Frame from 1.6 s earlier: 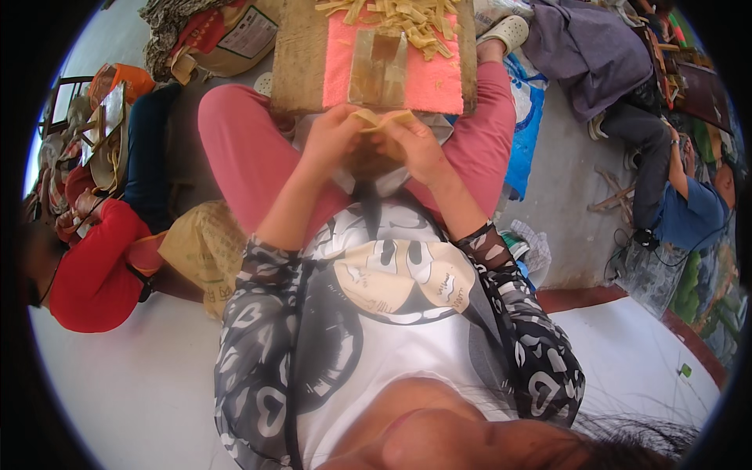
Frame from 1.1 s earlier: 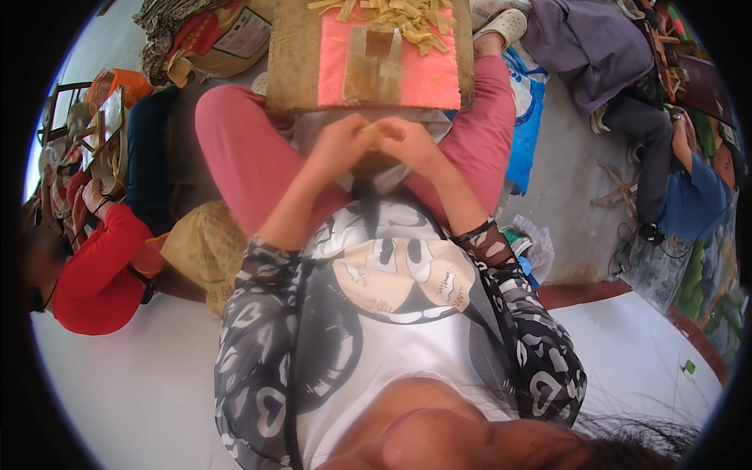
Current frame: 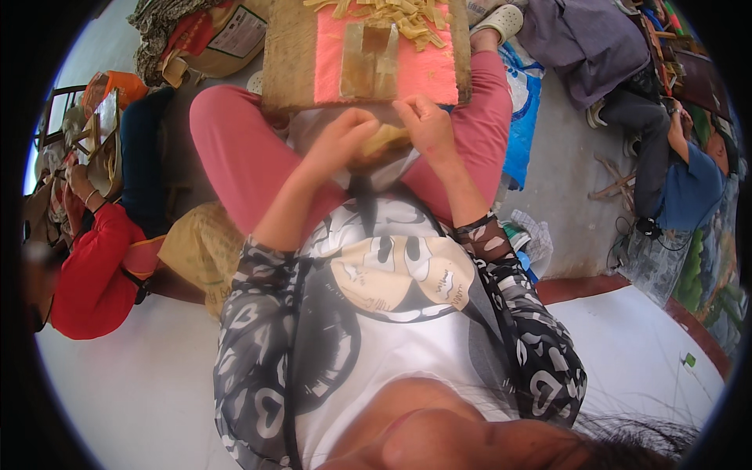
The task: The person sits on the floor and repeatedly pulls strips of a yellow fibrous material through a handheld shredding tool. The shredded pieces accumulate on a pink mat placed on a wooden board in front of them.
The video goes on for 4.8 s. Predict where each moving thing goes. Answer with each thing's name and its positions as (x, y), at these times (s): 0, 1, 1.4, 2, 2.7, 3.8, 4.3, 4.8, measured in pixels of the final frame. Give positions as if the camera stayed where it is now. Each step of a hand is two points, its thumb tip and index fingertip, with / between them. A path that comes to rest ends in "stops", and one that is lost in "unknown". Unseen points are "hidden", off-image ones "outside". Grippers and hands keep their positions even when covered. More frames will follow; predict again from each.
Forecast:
yellow fibrous strip: (382, 141) (387, 137) (375, 111) (379, 77) (380, 140) (373, 123) (383, 115) (389, 131)
left hand: (375, 124)/(376, 128) (376, 131)/(374, 134) (358, 103)/(357, 102) (359, 83)/(352, 78) (367, 133)/(379, 109) (358, 122)/(358, 117) (364, 120)/(369, 120) (379, 134)/(385, 126)
right hand: (398, 104)/(402, 106) (395, 109)/(398, 109) (397, 113)/(400, 104) (400, 83)/(405, 77) (384, 124)/(378, 128) (395, 125)/(384, 119) (392, 125)/(381, 121) (397, 114)/(391, 122)

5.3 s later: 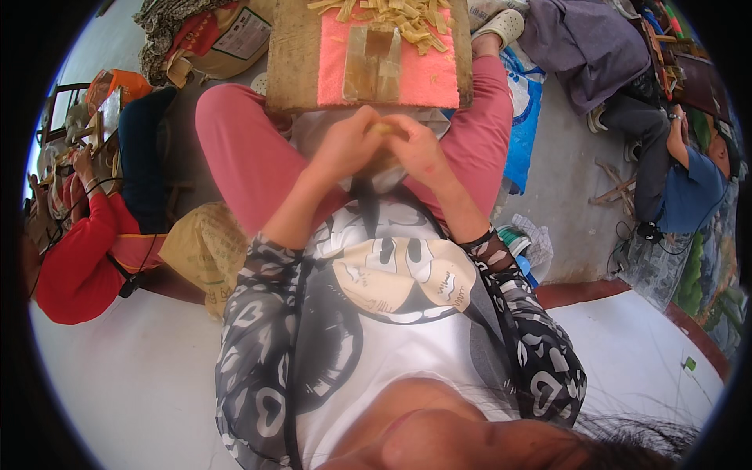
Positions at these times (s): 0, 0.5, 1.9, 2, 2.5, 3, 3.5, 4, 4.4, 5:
yellow fibrous strip: (382, 129) (381, 127) (390, 142) (388, 140) (389, 145) (386, 111) (382, 81) (377, 117) (366, 115) (382, 123)
left hand: (376, 130)/(374, 125) (379, 130)/(375, 126) (384, 137)/(376, 139) (376, 134)/(368, 136) (366, 107)/(378, 112) (366, 112)/(363, 107) (352, 91)/(356, 81) (347, 110)/(348, 91) (354, 118)/(363, 107) (369, 122)/(379, 112)
right hand: (384, 135)/(382, 122) (398, 121)/(383, 119) (396, 117)/(398, 119) (401, 111)/(404, 112) (409, 101)/(409, 99) (407, 115)/(408, 106) (419, 85)/(420, 81) (404, 117)/(397, 120) (392, 132)/(378, 116) (391, 117)/(380, 118)

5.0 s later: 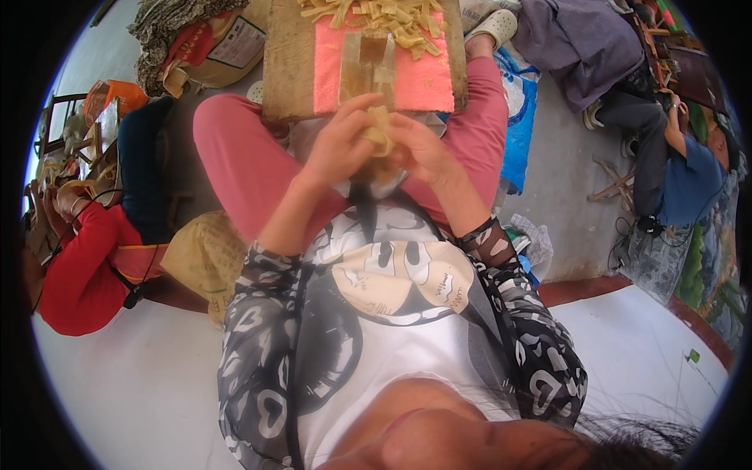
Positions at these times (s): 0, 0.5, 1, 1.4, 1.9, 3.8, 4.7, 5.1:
yellow fibrous strip: (378, 129) (377, 131) (392, 133) (388, 146) (388, 145) (377, 78) (373, 121) (381, 142)
left hand: (365, 129)/(375, 118) (364, 129)/(362, 122) (369, 132)/(368, 143) (364, 119)/(376, 130) (381, 139)/(379, 141) (353, 84)/(355, 76) (346, 118)/(357, 99) (363, 141)/(372, 121)
right hand: (387, 123)/(376, 124) (385, 140)/(373, 129) (414, 100)/(416, 105) (408, 107)/(407, 109) (396, 115)/(402, 112) (402, 92)/(404, 81) (401, 123)/(393, 127) (384, 131)/(374, 126)

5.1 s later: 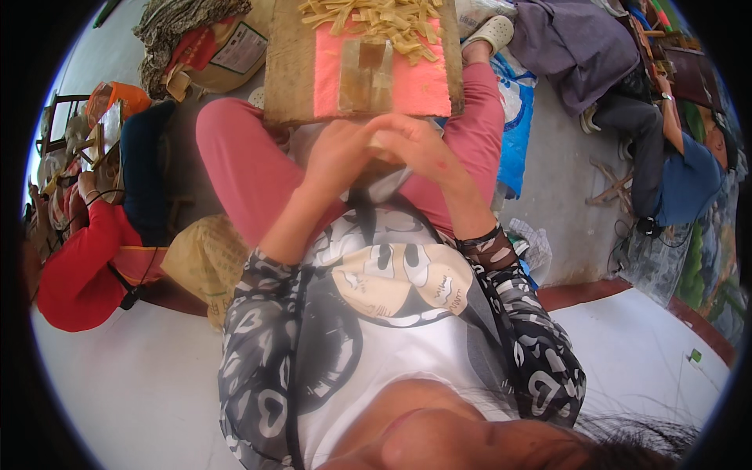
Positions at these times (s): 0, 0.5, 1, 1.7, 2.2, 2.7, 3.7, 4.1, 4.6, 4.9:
yellow fibrous strip: (378, 146) (360, 144) (382, 149) (374, 136) (395, 143) (396, 147) (387, 153) (385, 149) (375, 86) (381, 121)
left hand: (362, 145)/(370, 125) (357, 133)/(366, 124) (370, 145)/(378, 136) (371, 142)/(365, 131) (374, 149)/(371, 162) (383, 156)/(390, 143) (375, 152)/(369, 153) (372, 147)/(363, 146) (356, 89)/(352, 83) (372, 122)/(371, 106)
right hand: (381, 135)/(372, 130) (366, 154)/(361, 141) (386, 130)/(379, 133) (381, 140)/(368, 132) (417, 106)/(422, 109) (412, 113)/(417, 114) (404, 116)/(410, 115) (399, 116)/(404, 114) (393, 88)/(400, 85) (390, 116)/(390, 120)

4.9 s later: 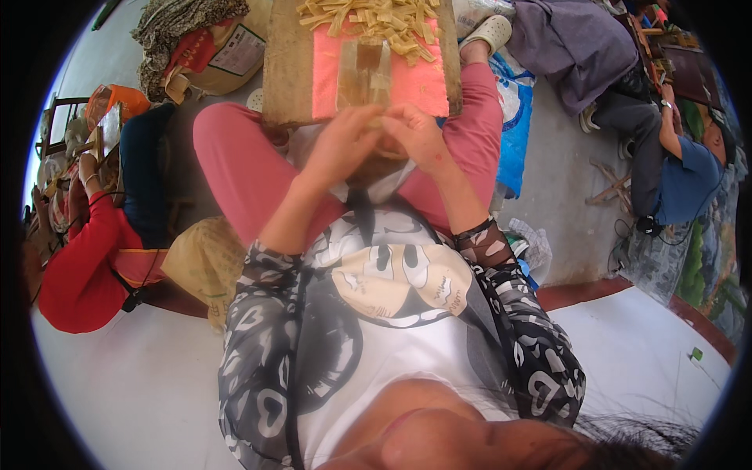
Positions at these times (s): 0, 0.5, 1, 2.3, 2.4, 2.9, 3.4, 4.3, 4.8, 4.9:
yellow fibrous strip: (378, 122) (379, 138) (384, 123) (384, 138) (389, 144) (385, 154) (386, 147) (384, 101) (367, 112) (365, 114)
left hand: (370, 123)/(369, 107) (366, 139)/(373, 119) (361, 132)/(368, 123) (369, 144)/(366, 142) (369, 143)/(366, 148) (383, 141)/(379, 149) (369, 145)/(361, 145) (347, 101)/(347, 95) (375, 124)/(376, 122) (373, 124)/(375, 121)
right hand: (388, 118)/(387, 122) (385, 141)/(377, 141) (382, 136)/(376, 127) (395, 134)/(382, 134) (404, 122)/(399, 125) (392, 121)/(396, 123) (402, 119)/(407, 119) (402, 97)/(406, 97) (376, 123)/(375, 139) (377, 124)/(376, 138)

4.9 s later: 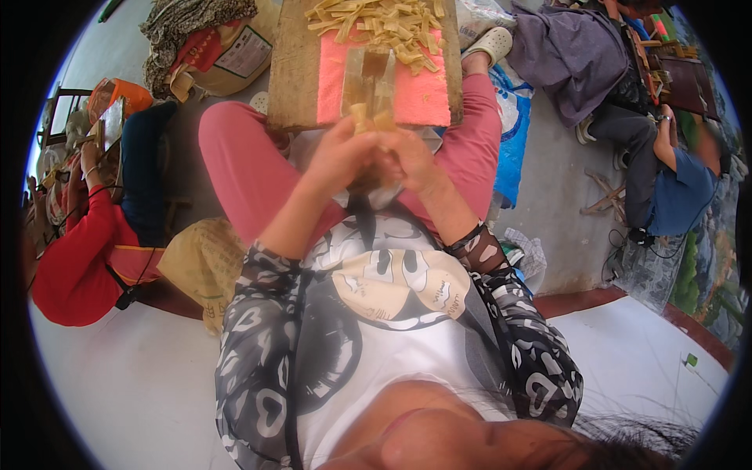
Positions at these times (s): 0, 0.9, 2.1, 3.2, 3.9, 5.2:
yellow fibrous strip: (369, 121) (360, 131) (379, 138) (378, 143) (394, 153) (379, 89)
left hand: (377, 131)/(379, 128) (330, 117)/(329, 109) (364, 137)/(370, 134) (378, 147)/(369, 144) (376, 163)/(371, 174) (353, 96)/(362, 84)
right hand: (380, 131)/(379, 146) (389, 150)/(383, 153) (389, 128)/(380, 126) (389, 136)/(373, 134) (410, 110)/(414, 114) (400, 96)/(403, 92)

